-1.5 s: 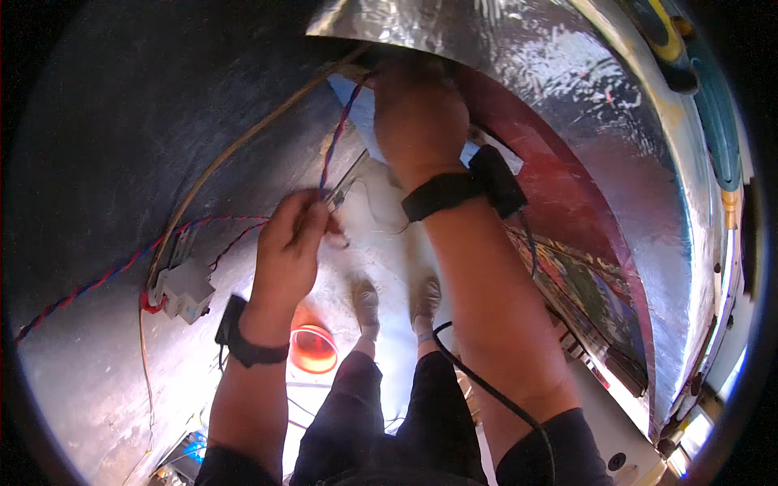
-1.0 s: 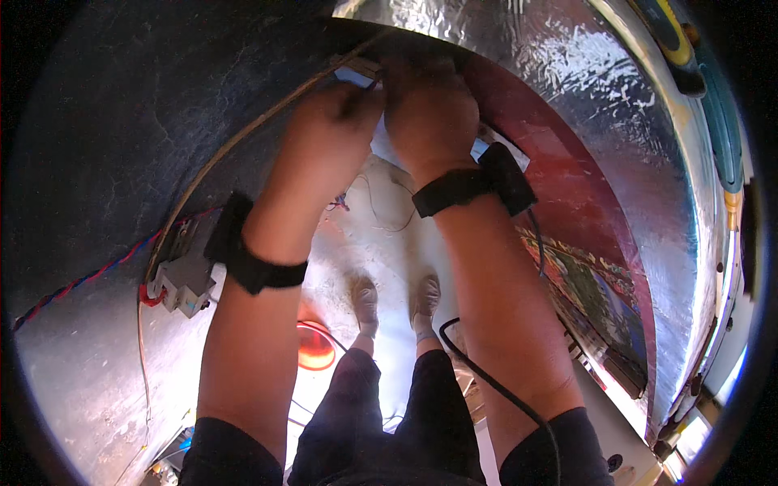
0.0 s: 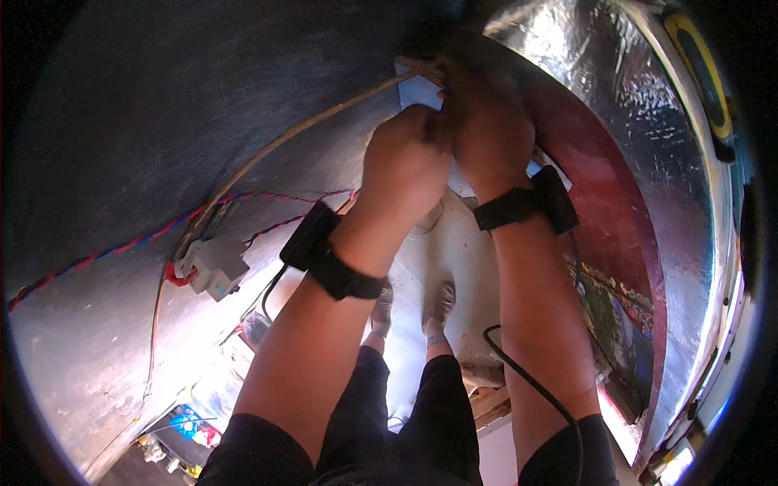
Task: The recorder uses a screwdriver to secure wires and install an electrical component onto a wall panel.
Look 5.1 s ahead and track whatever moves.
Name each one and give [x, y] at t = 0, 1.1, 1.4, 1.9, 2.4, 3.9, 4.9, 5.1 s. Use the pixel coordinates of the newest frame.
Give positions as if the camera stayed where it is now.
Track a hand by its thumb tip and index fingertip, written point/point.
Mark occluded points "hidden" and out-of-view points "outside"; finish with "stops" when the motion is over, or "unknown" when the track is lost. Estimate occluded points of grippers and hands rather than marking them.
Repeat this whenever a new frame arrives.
red and blue twisted wire: [274, 227] [251, 242] [372, 144] [377, 129] [368, 137] hidden hidden [544, 219]
left hand: [440, 129]/[437, 131] [413, 87]/[412, 71] [440, 174]/[436, 154] [490, 162]/[470, 133] [472, 99]/[467, 81] [373, 76]/[376, 60] [381, 82]/[382, 70] [380, 79]/[385, 67]
right hand: [457, 96]/[453, 78] [456, 95]/[464, 69] [462, 100]/[467, 78] [466, 107]/[470, 86] [479, 118]/[476, 108] [484, 113]/[486, 95] [413, 81]/[405, 72] [412, 81]/[410, 67]

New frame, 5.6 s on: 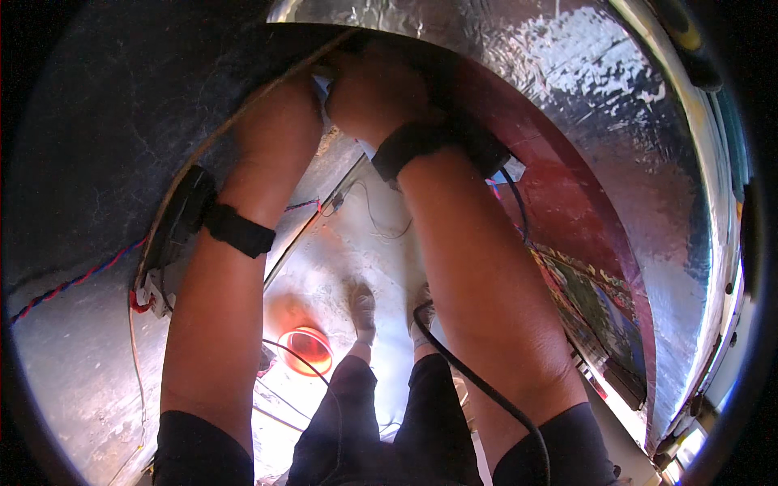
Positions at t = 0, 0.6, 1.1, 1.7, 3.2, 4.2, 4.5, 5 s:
red and blue twisted wire: [497, 194] [499, 194] [299, 112] [468, 242] [520, 163] stops
left hand: [304, 87]/[307, 81] [307, 93]/[307, 80] [314, 165]/[315, 142] [465, 219]/[471, 203] [376, 161]/[364, 128] [374, 102]/[356, 68] [364, 106]/[349, 63] [391, 129]/[361, 80]
right hand: [333, 89]/[322, 71] [347, 77]/[351, 72] [375, 78]/[367, 56] [468, 147]/[466, 126] [513, 242]/[531, 223] [476, 200]/[488, 184] [469, 201]/[481, 186] [475, 207]/[488, 177]

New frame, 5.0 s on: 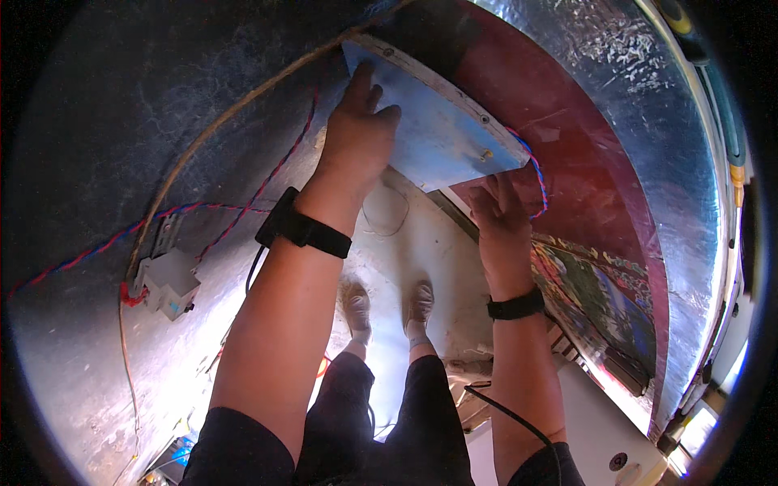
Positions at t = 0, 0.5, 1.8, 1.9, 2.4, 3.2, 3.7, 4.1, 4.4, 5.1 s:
red and blue twisted wire: [523, 143] [523, 143] [523, 143] [523, 143] [523, 143] [523, 143] [528, 157] [542, 170] [529, 148] hidden
left hand: [395, 116]/[366, 69] [387, 109]/[360, 52] [336, 420]/[330, 414] [337, 425]/[331, 420] [371, 385]/[367, 388] [384, 349]/[380, 350] [420, 310]/[416, 307] [481, 200]/[482, 172] [465, 137]/[472, 95] [479, 146]/[485, 133]
right hand: [480, 192]/[490, 164] [474, 200]/[484, 180] [401, 451]/[409, 449] [396, 455]/[405, 452] [415, 395]/[421, 393] [505, 251]/[492, 251] [541, 229]/[535, 220] [553, 201]/[550, 196] [544, 174]/[538, 165] [539, 184]/[526, 175]

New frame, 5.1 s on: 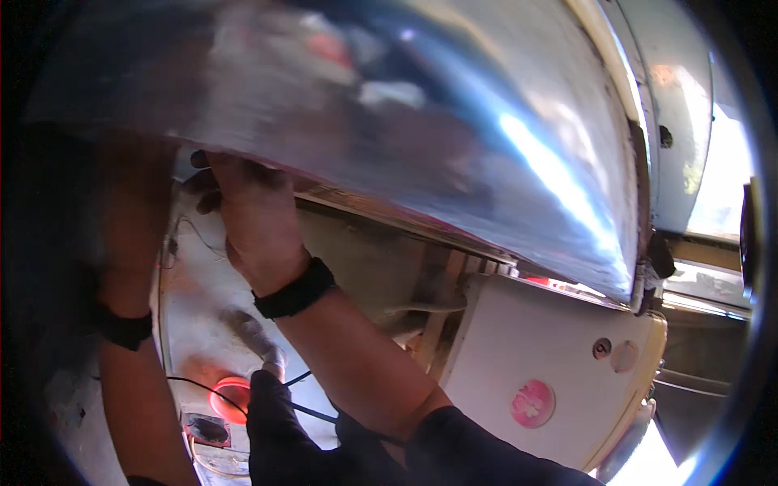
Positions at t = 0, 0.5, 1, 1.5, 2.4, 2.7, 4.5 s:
red and blue twisted wire: hidden hidden [208, 142] [182, 143] [168, 135] [181, 128] hidden
left hand: [167, 142]/[166, 125] [113, 142]/[115, 128] [113, 161]/[104, 142] [149, 234]/[143, 219] [204, 278]/[200, 268] [214, 259]/[210, 250] [209, 254]/[207, 251]
right hand: [224, 139]/[220, 137] [286, 153]/[270, 154] [309, 153]/[286, 159] [308, 182]/[292, 174] [372, 163]/[347, 152] [357, 151]/[353, 121] [342, 149]/[339, 119]

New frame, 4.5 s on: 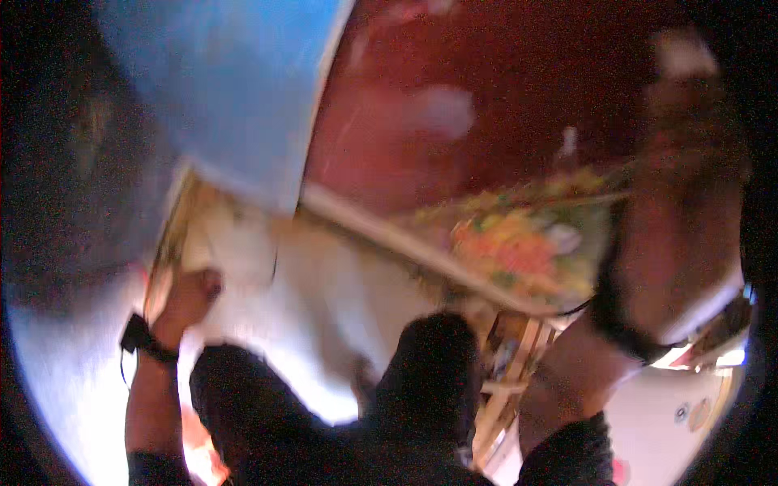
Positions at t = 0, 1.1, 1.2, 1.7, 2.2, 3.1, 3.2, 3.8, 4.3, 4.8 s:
green and yellow screwdriver: hidden hidden hidden hidden [56, 292] [118, 278] [118, 275] [133, 254] [73, 280] [51, 273]

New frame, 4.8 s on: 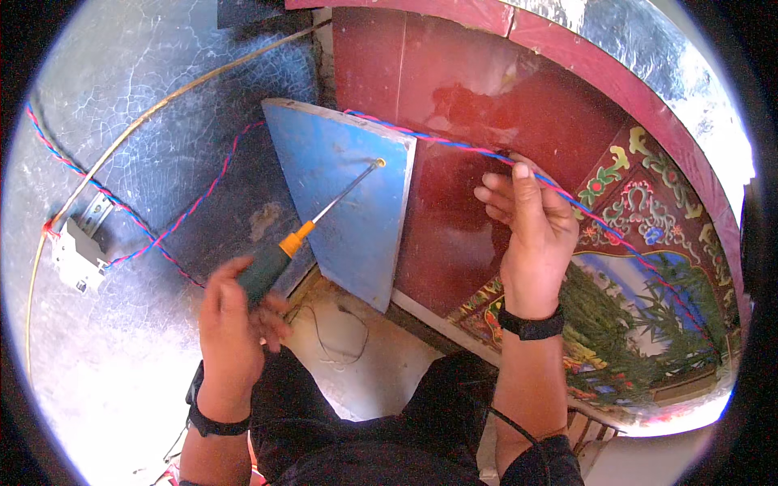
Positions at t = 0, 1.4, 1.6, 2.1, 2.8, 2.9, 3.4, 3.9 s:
green and yellow screwdriver: [287, 249] [284, 243] [285, 244] [286, 245] [286, 246] [278, 233] [284, 241] [289, 241]
left hand: [248, 285]/[245, 267] [258, 287]/[251, 258] [240, 274]/[255, 262] [235, 265]/[254, 261] [259, 272]/[260, 256] [267, 281]/[255, 244] [271, 283]/[254, 252] [279, 285]/[263, 246]

